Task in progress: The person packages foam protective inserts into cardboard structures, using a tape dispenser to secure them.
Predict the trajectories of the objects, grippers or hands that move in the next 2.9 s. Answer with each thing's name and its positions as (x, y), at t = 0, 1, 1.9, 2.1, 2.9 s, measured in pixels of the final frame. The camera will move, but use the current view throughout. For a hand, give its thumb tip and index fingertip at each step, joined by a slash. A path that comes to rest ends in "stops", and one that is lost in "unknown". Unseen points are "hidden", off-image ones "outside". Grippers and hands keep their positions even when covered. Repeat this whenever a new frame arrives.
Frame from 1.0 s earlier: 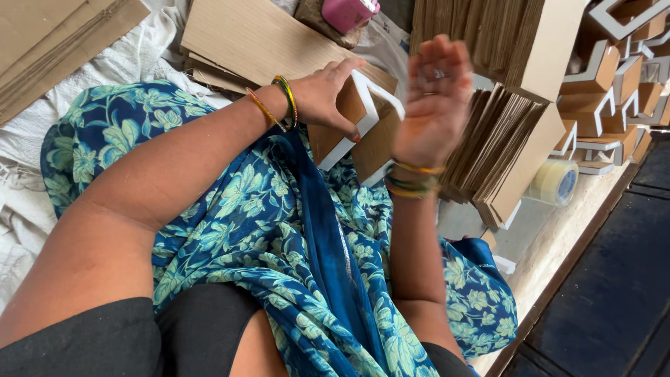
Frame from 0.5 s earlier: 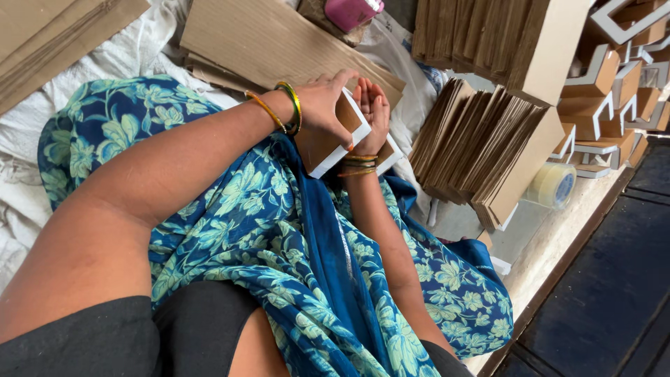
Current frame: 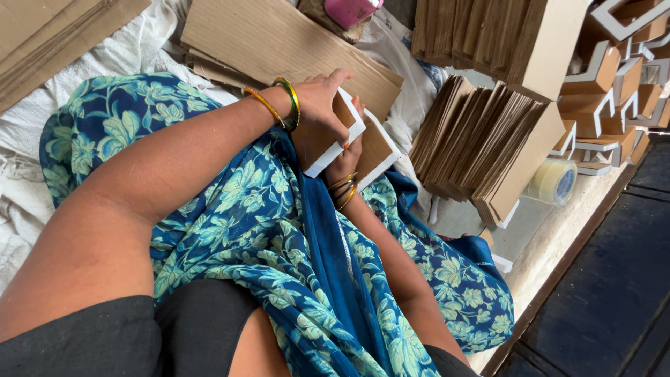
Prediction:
folded brown cardboard insert with white edges: (349, 136) (353, 134) (358, 111) (359, 107) (594, 37)
left hand: (341, 144)/(345, 73) (349, 148)/(368, 60) (326, 139)/(368, 55) (326, 139)/(369, 54) (351, 67)/(351, 30)
right hand: (334, 128)/(355, 105) (315, 185)/(304, 178) (380, 60)/(377, 62) (378, 56)/(377, 62) (601, 84)/(614, 65)

